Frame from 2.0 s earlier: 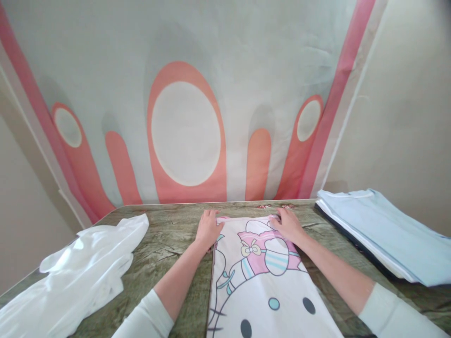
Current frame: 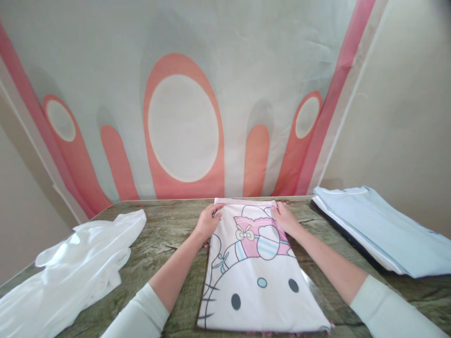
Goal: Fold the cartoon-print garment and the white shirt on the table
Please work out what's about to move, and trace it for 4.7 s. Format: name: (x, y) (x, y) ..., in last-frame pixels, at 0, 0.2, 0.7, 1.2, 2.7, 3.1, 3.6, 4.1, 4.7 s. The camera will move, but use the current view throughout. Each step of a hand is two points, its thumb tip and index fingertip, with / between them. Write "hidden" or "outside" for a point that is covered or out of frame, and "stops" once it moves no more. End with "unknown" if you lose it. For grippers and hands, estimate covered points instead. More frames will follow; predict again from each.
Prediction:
pink Hello Kitty print garment: (254, 254) (254, 254) (254, 254) (254, 257) (258, 250) (259, 251) (266, 236) (257, 241) (264, 241)
left hand: (221, 215)/(226, 207) (220, 218)/(224, 212) (221, 218)/(222, 208) (258, 252)/(260, 233) unknown
right hand: (272, 207)/(271, 209) (271, 209)/(269, 210) (273, 213)/(273, 206) (272, 214)/(274, 204) (277, 207)/(273, 202) (258, 229)/(254, 215) (261, 218)/(255, 207) (225, 232)/(223, 216) (226, 230)/(224, 217)

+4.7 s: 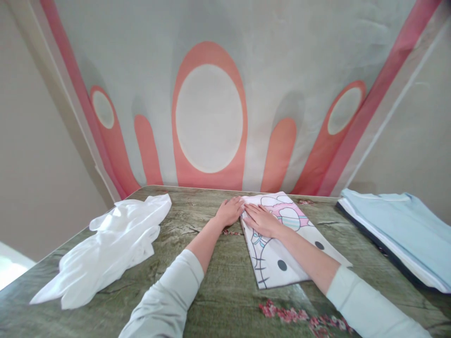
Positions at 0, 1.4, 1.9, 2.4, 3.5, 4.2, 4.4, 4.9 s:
left hand: (242, 207)/(245, 201) (245, 212)/(247, 204) (245, 210)/(245, 202) (256, 239)/(260, 232) (259, 285)/(255, 278) (259, 286)/(256, 281) (257, 271)/(255, 267) (252, 250)/(252, 236)
right hand: (245, 219)/(243, 207) (256, 328)/(234, 287) (258, 303)/(249, 308) (270, 255)/(261, 254) (271, 243)/(266, 228) stops

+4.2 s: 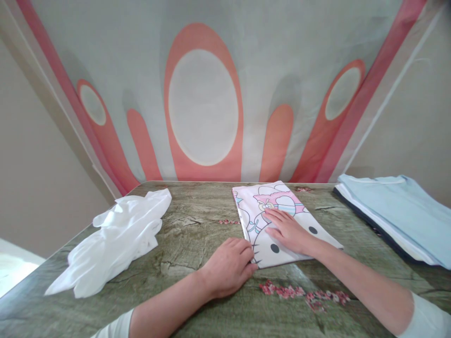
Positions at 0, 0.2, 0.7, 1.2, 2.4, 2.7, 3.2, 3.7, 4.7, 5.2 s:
pink Hello Kitty print garment: (278, 219) (278, 219) (279, 219) (278, 218) (278, 218) (278, 218) (274, 214) (272, 212) (255, 208) (255, 209)
left hand: (257, 269)/(254, 264) (255, 255)/(253, 252) (250, 237)/(250, 224) (242, 230)/(240, 215) (244, 206)/(237, 195) (258, 216)/(254, 202) (253, 212)/(252, 199) (289, 252)/(289, 230) (270, 272)/(273, 238) (266, 276)/(272, 246)
right hand: (268, 229)/(263, 216) (267, 229)/(263, 216) (267, 230)/(263, 216) (268, 230)/(263, 216) (267, 229)/(263, 215) (266, 228)/(263, 214) (300, 207)/(298, 199) (287, 215)/(281, 203) (295, 200)/(295, 192) (291, 213)/(286, 207)

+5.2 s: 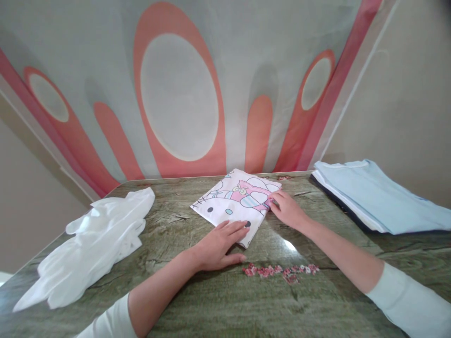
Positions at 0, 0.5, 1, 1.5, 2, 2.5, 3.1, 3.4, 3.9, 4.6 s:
pink Hello Kitty print garment: (235, 201) (235, 200) (237, 201) (241, 197) (242, 197) stops
right hand: (271, 201)/(267, 197) (280, 195)/(280, 186) (264, 203)/(260, 193) (269, 192)/(265, 190) (284, 226)/(273, 227) (280, 234)/(275, 233) (274, 233)/(276, 233) (283, 230)/(279, 230) (288, 226)/(278, 234) (287, 227)/(269, 225)

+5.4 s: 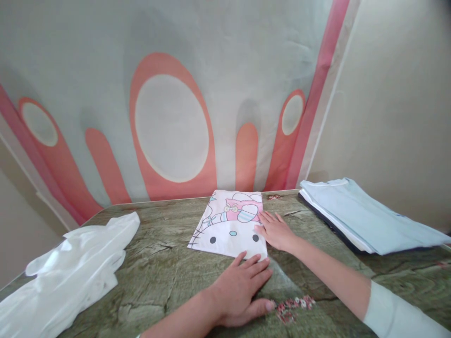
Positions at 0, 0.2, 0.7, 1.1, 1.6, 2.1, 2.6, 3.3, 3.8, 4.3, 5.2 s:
pink Hello Kitty print garment: (233, 221) (232, 221) (244, 242) (246, 248) stops
left hand: (274, 308)/(276, 273) (272, 306)/(275, 272) (244, 260)/(246, 241) (251, 275)/(249, 247) (251, 276)/(248, 247) (251, 276)/(248, 246) (232, 259)/(230, 238) (213, 274)/(217, 250) (226, 293)/(229, 261) (241, 280)/(240, 252) (228, 279)/(225, 251)
right hand: (255, 227)/(255, 215) (247, 225)/(247, 213) (259, 255)/(252, 233) (233, 236)/(226, 225) (218, 223)/(214, 213) (207, 227)/(209, 213) (220, 216)/(219, 208) (254, 252)/(250, 231) (257, 233)/(256, 217) (255, 217)/(255, 205) (261, 243)/(258, 226)

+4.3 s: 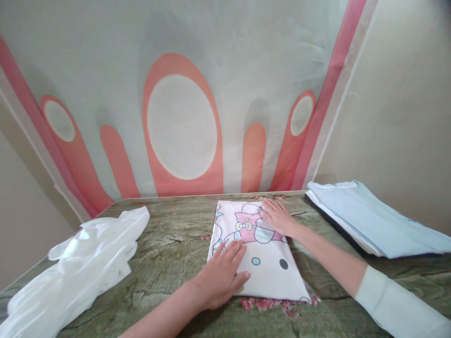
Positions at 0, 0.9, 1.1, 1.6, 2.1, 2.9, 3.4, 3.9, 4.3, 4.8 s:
pink Hello Kitty print garment: (252, 242) (252, 244) (253, 243) (253, 243) (250, 238) (248, 230) (252, 231) (251, 229) stops
left hand: (249, 274)/(248, 248) (236, 272)/(232, 246) (233, 274)/(229, 248) (240, 296)/(252, 277) (218, 260)/(222, 241) (235, 273)/(238, 247) (245, 306)/(254, 277) (242, 318)/(254, 292) (244, 319)/(255, 289) (242, 317)/(253, 283)
right hand: (262, 215)/(262, 204) (267, 241)/(264, 225) (278, 230)/(279, 219) (276, 235)/(270, 235) (274, 237)/(274, 237) (267, 248)/(260, 234) (268, 271)/(250, 267) (272, 261)/(254, 254) (274, 250)/(267, 229) (300, 221)/(297, 215)

